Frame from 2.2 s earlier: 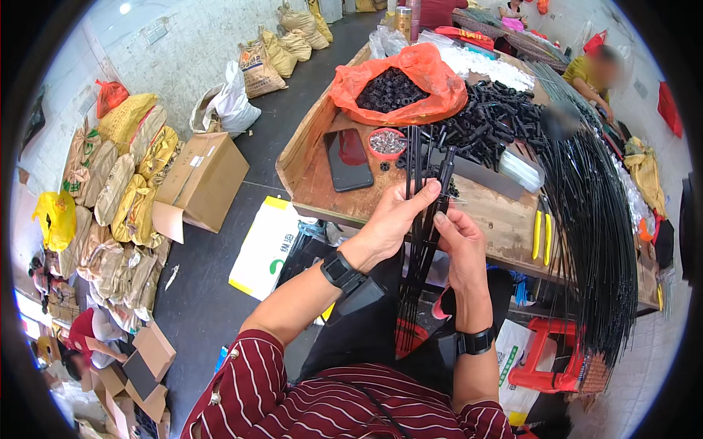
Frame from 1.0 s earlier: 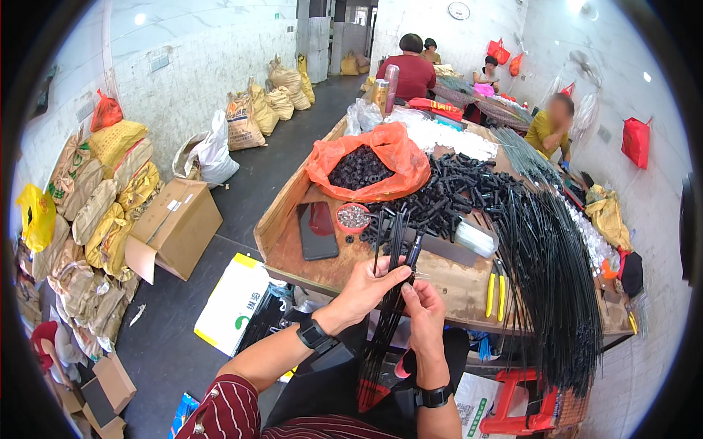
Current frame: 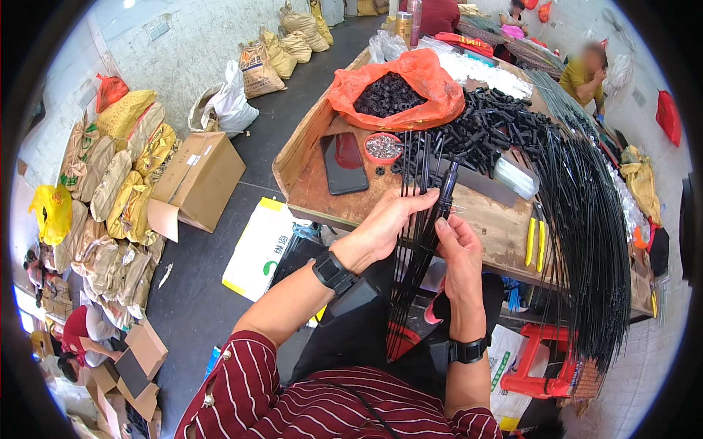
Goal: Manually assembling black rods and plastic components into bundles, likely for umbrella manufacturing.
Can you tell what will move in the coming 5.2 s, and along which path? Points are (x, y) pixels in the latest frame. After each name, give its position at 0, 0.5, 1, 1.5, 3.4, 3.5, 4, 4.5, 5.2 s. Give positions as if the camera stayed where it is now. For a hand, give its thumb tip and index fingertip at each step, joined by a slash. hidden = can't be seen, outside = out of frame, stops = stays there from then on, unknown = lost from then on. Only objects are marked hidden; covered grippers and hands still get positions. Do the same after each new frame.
left hand: (434, 192)/(445, 199) (444, 194)/(447, 201) (437, 194)/(453, 198) (434, 194)/(448, 199) (435, 206)/(449, 208) (437, 209)/(451, 208) (433, 205)/(445, 209) (427, 205)/(446, 211) (413, 195)/(437, 213)
right hand: (439, 222)/(436, 215) (437, 221)/(436, 213) (438, 219)/(435, 216) (437, 218)/(434, 215) (438, 232)/(428, 228) (437, 234)/(431, 233) (453, 240)/(456, 229) (449, 224)/(445, 222) (441, 236)/(437, 229)

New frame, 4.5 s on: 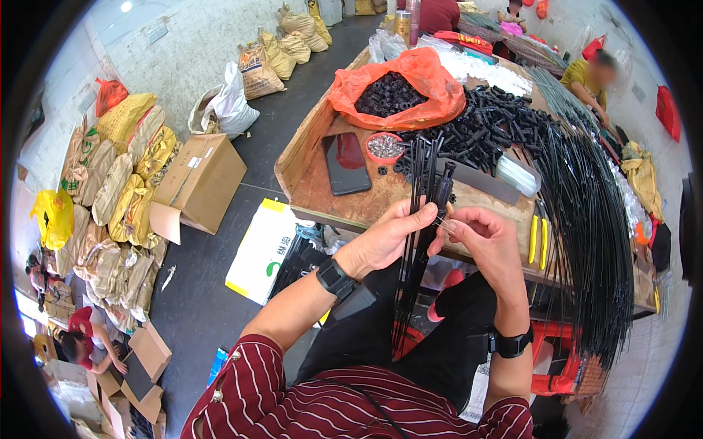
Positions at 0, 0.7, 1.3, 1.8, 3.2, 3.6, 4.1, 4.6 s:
bundle of black umbrella ribs with plastic runner: (417, 241) (413, 243) (422, 245) (435, 247) (431, 244) (430, 244) (431, 246) (421, 245)
yellow-handled pliers: (539, 233) (539, 233) (539, 233) (539, 233) (484, 252) (480, 250) (473, 264) (466, 263)
left hand: (431, 205)/(450, 211) (416, 195)/(441, 213) (443, 203)/(455, 214) (456, 208)/(463, 218) (455, 196)/(457, 209) (457, 197)/(456, 209) (457, 199)/(466, 213) (447, 196)/(460, 220)
right hand: (453, 224)/(449, 222) (445, 236)/(441, 229) (451, 232)/(452, 226) (470, 231)/(468, 231) (487, 268)/(491, 240) (491, 267)/(491, 230) (471, 289)/(467, 276) (473, 291)/(471, 266)

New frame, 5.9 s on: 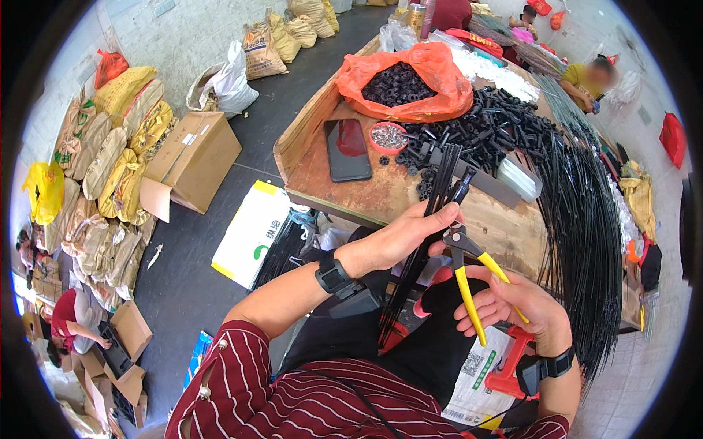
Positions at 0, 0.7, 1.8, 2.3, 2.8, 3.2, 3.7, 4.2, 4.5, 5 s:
yellow-handled pliers: (472, 270) (478, 273) (472, 272) (476, 265) (485, 255) (482, 255) (484, 254) (474, 271) (475, 258) (466, 274)
right hand: (493, 274)/(463, 275) (487, 282)/(470, 283) (471, 288)/(460, 275) (477, 284)/(476, 262) (489, 275)/(488, 246) (488, 271)/(488, 243) (493, 270)/(495, 240) (465, 314)/(457, 285) (480, 295)/(497, 248) (467, 298)/(452, 289)

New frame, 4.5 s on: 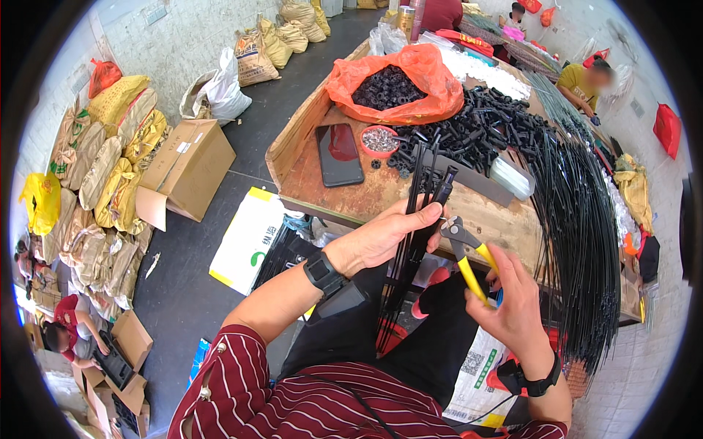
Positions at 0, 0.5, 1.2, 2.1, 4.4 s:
bundle of black umbrella ribs with plastic runner: (411, 246) (410, 245) (408, 242) (408, 242) (350, 231)
yellow-handled pliers: (470, 258) (461, 275) (461, 260) (461, 258) (367, 135)
left hand: (436, 207)/(446, 217) (434, 206)/(446, 219) (432, 195)/(447, 213) (432, 191)/(447, 210) (349, 185)/(365, 197)
right hand: (476, 295)/(492, 248) (463, 298)/(448, 290) (456, 302)/(454, 277) (479, 279)/(473, 262) (385, 149)/(389, 136)

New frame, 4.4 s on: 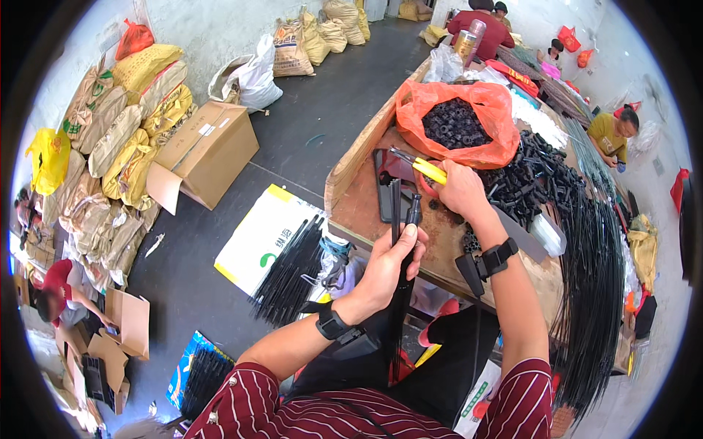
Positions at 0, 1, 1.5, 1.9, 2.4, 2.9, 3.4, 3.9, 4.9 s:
bundle of black umbrella ribs with plastic runner: (403, 274) (407, 273) (407, 273) (408, 273) (409, 273) (415, 276) (430, 291) (429, 291) (437, 289)
yellow-handled pliers: (422, 167) (429, 160) (425, 163) (421, 167) (435, 156) (470, 210) (467, 224) (492, 226) (503, 244)
right hand: (438, 185)/(443, 172) (441, 182)/(443, 170) (437, 183)/(441, 172) (437, 184)/(440, 172) (442, 181)/(446, 170) (451, 238)/(453, 226) (468, 242)/(474, 230) (470, 247)/(472, 240) (473, 254)/(475, 245)

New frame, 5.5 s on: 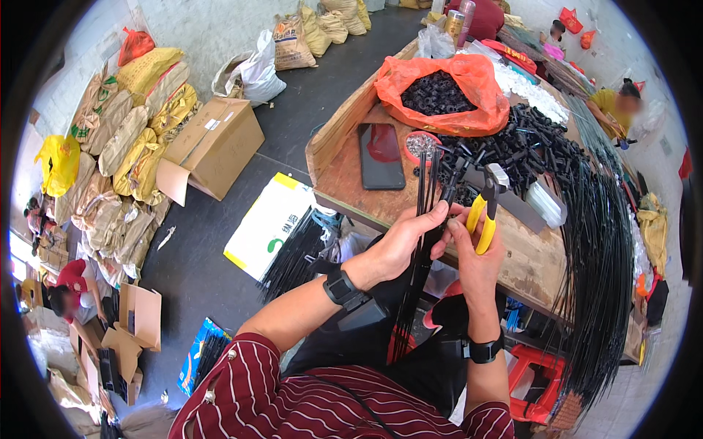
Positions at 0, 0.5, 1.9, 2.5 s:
yellow-handled pliers: (485, 212) (482, 242) (480, 262) (481, 261)
right hand: (454, 222)/(463, 210) (491, 253)/(471, 264) (483, 268)/(476, 269) (480, 268)/(481, 280)

